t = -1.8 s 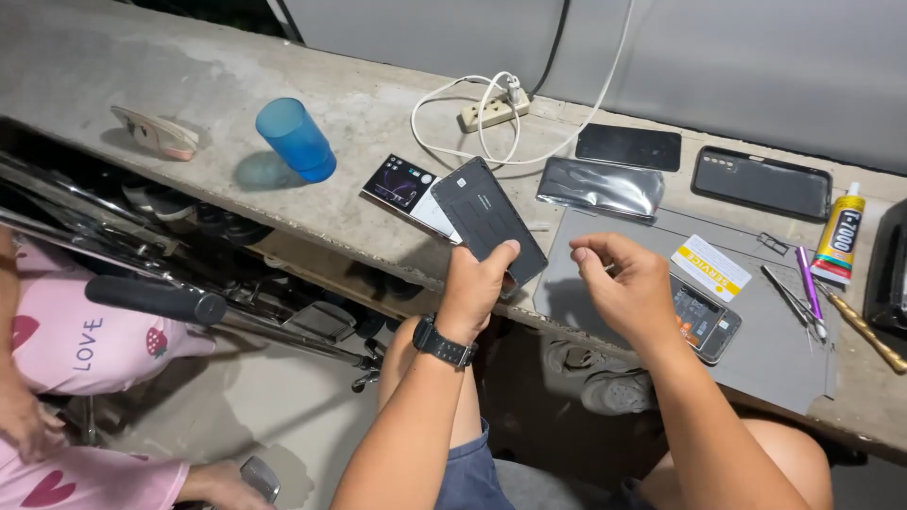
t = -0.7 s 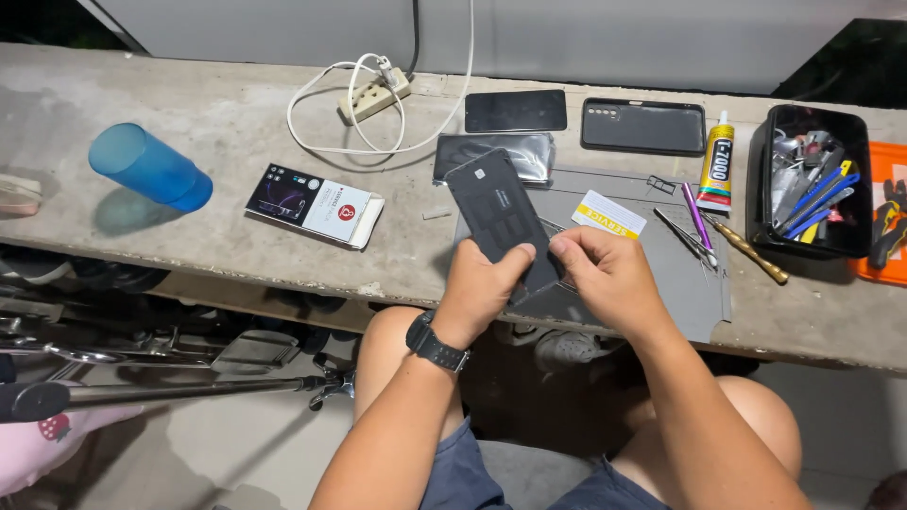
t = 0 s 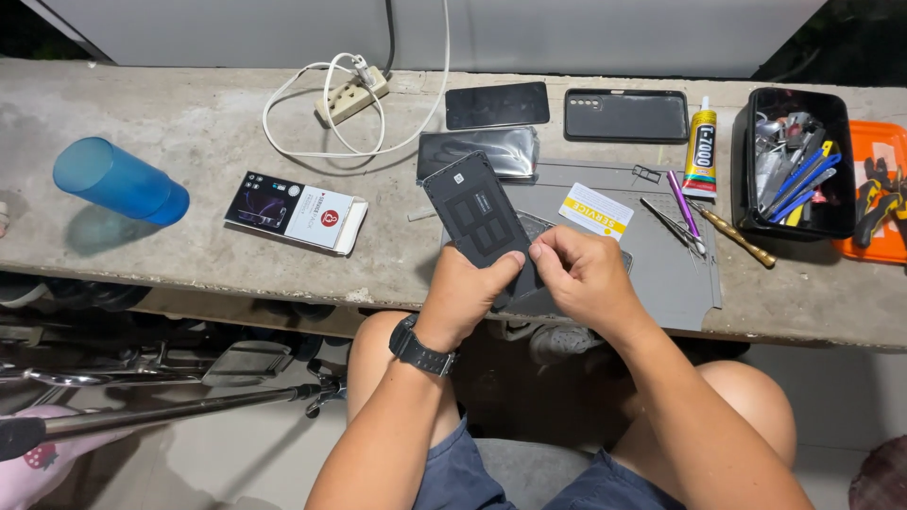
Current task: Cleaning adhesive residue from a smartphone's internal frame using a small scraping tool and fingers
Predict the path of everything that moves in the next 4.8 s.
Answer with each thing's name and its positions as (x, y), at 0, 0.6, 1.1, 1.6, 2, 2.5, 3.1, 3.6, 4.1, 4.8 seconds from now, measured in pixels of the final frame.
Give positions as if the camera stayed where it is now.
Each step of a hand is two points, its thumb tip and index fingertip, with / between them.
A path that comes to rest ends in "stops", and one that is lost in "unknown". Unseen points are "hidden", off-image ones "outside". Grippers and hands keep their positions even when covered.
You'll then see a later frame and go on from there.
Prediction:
black phone back cover: (480, 225) (478, 225) (485, 227) (479, 225) (489, 228) (483, 229) (479, 226) (462, 229) (415, 236) (439, 236)
left hand: (520, 252)/(509, 233) (521, 243)/(509, 230) (522, 257)/(511, 238) (517, 249)/(507, 237) (521, 256)/(516, 246) (521, 255)/(514, 242) (521, 246)/(517, 242) (504, 253)/(505, 266) (448, 263)/(447, 274) (463, 251)/(453, 254)
right hand: (539, 249)/(535, 261) (536, 248)/(525, 233) (537, 243)/(529, 249) (542, 231)/(531, 256) (541, 250)/(533, 227) (535, 234)/(527, 243) (524, 249)/(520, 219) (511, 228)/(506, 240) (478, 225)/(466, 235) (473, 242)/(478, 244)

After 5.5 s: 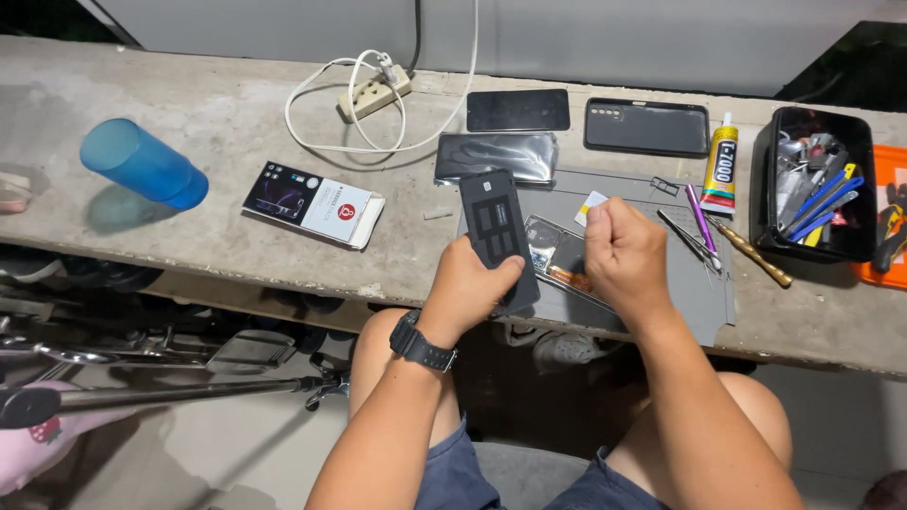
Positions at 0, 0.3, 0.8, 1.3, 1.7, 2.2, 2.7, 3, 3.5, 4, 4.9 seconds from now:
black phone back cover: (500, 241) (411, 213) (407, 223) (472, 229) (513, 239) (502, 234) (498, 238) (477, 236) (435, 243) (446, 242) (482, 235)
left hand: (521, 259)/(510, 249) (449, 220)/(440, 220) (439, 230)/(429, 226) (507, 246)/(496, 238) (550, 260)/(537, 249) (544, 251)/(530, 240) (537, 254)/(523, 244) (515, 254)/(503, 242) (469, 263)/(458, 246) (481, 263)/(468, 244) (513, 259)/(503, 249)
right hand: (602, 214)/(599, 239) (557, 210)/(574, 263) (489, 239)/(476, 233) (522, 240)/(513, 243) (558, 238)/(558, 257) (561, 242)/(559, 219) (544, 246)/(536, 236) (521, 239)/(517, 238) (476, 240)/(474, 247) (488, 241)/(483, 243) (533, 236)/(527, 244)

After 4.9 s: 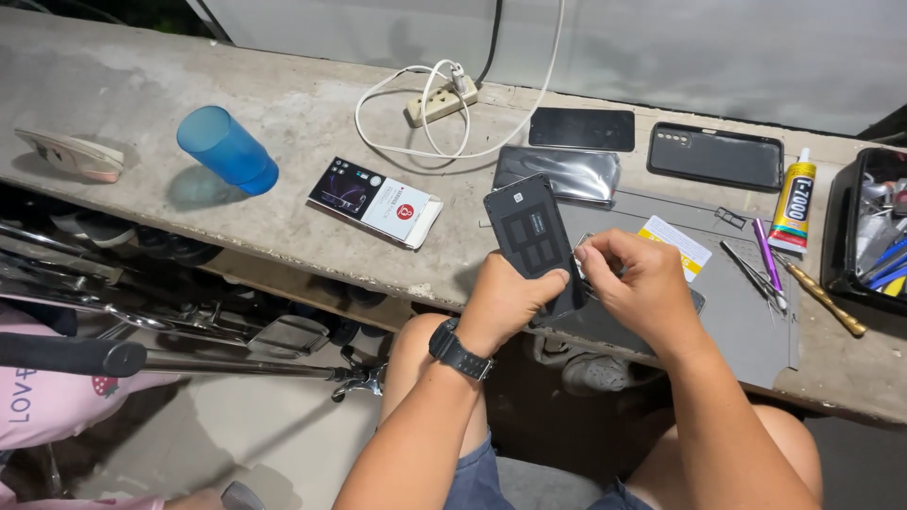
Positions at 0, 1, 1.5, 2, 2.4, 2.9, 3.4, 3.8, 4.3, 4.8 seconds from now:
black phone back cover: (534, 246) (516, 262) (515, 279) (518, 284) (512, 246) (531, 240) (551, 214) (549, 214) (549, 221) (541, 223)
left hand: (565, 274)/(554, 263) (529, 268)/(521, 276) (526, 283)/(523, 280) (537, 284)/(530, 282) (539, 241)/(530, 240) (558, 240)/(546, 233) (592, 259)/(591, 272) (585, 257)/(585, 279) (568, 256)/(567, 254) (556, 256)/(555, 248)
right hand: (588, 253)/(582, 260) (555, 271)/(554, 276) (584, 239)/(576, 254) (530, 236)/(550, 179) (587, 253)/(587, 249) (590, 282)/(592, 276) (608, 268)/(599, 276) (607, 263)/(591, 270) (590, 267)/(577, 262) (577, 263)/(563, 257)

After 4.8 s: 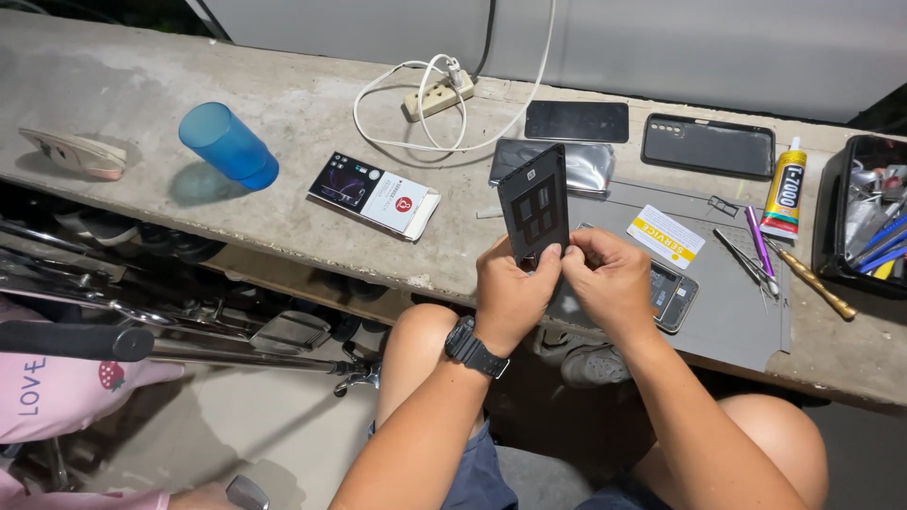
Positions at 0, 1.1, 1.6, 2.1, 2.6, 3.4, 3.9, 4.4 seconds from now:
black phone back cover: (536, 213) (479, 209) (514, 206) (570, 212) (575, 223) (522, 209) (505, 221) (491, 222)
left hand: (551, 244)/(550, 236) (499, 246)/(495, 249) (532, 238)/(527, 243) (588, 245)/(583, 243) (595, 253)/(591, 249) (554, 242)/(549, 235) (530, 245)/(523, 233) (516, 243)/(508, 239)
right hand: (572, 251)/(558, 246) (527, 250)/(514, 242) (560, 243)/(546, 232) (613, 254)/(599, 243) (628, 261)/(609, 248) (576, 247)/(571, 241) (555, 250)/(541, 239) (544, 248)/(529, 242)

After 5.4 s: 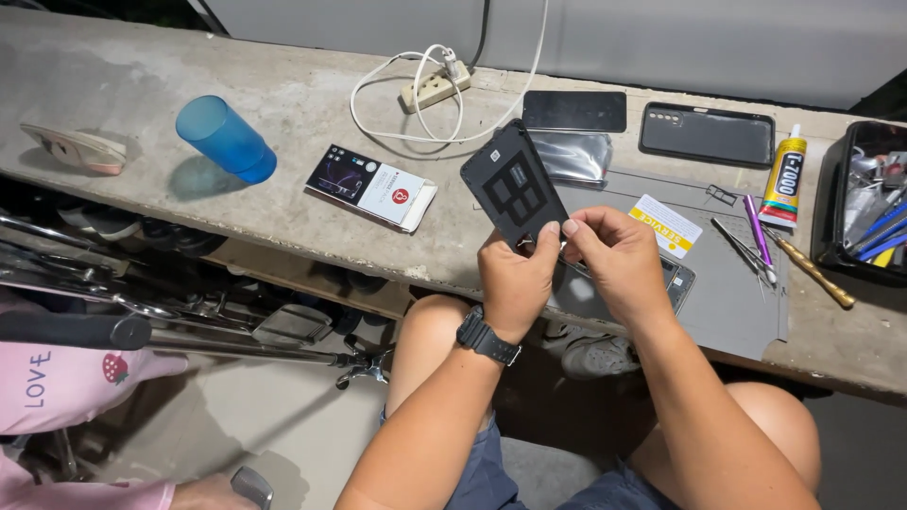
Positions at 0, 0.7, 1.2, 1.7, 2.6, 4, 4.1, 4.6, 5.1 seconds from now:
black phone back cover: (516, 193) (544, 205) (479, 199) (489, 222) (454, 195) (518, 208) (516, 214) (456, 212) (470, 229)
left hand: (549, 230)/(545, 228) (565, 227)/(561, 222) (522, 228)/(514, 219) (517, 231)/(510, 227) (499, 224)/(484, 207) (571, 229)/(549, 202) (565, 230)/(543, 205) (505, 232)/(486, 212) (509, 240)/(496, 222)
right hand: (570, 223)/(568, 223) (588, 235)/(573, 220) (544, 226)/(542, 228) (536, 231)/(524, 224) (526, 220)/(520, 229) (589, 223)/(587, 220) (586, 222)/(584, 218) (540, 219)/(532, 216) (533, 230)/(525, 224)

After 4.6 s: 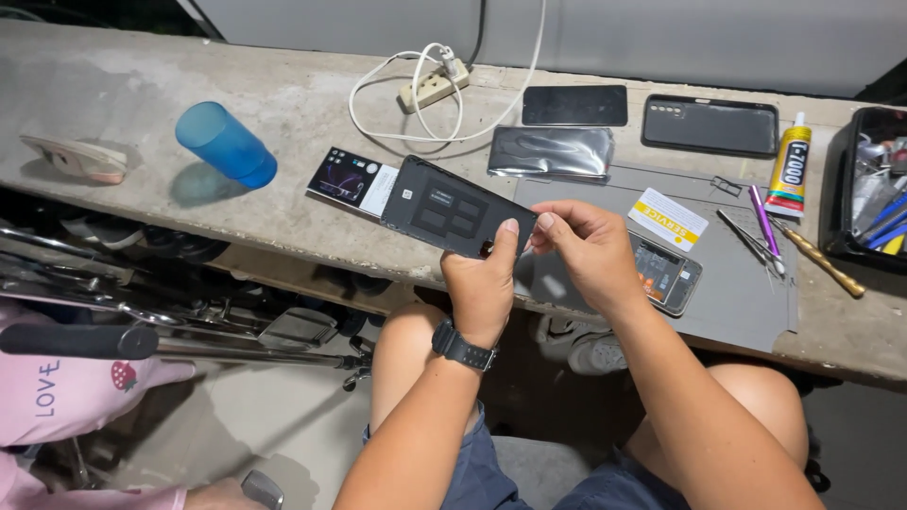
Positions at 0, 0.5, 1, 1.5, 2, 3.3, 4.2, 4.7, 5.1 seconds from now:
black phone back cover: (459, 211) (474, 228) (502, 243) (548, 239) (613, 311) (576, 260) (557, 289) (518, 268) (439, 262)
left hand: (509, 230)/(489, 211) (514, 238)/(500, 221) (551, 241)/(533, 223) (593, 265)/(566, 241) (529, 234)/(642, 233) (570, 255)/(585, 217) (546, 240)/(561, 214) (501, 228)/(506, 203) (410, 226)/(410, 201)
right hand: (544, 216)/(536, 213) (537, 228)/(529, 221) (563, 212)/(561, 203) (620, 215)/(616, 200) (674, 244)/(660, 235) (598, 234)/(596, 231) (603, 238)/(598, 237) (611, 206)/(601, 258) (522, 220)/(522, 244)

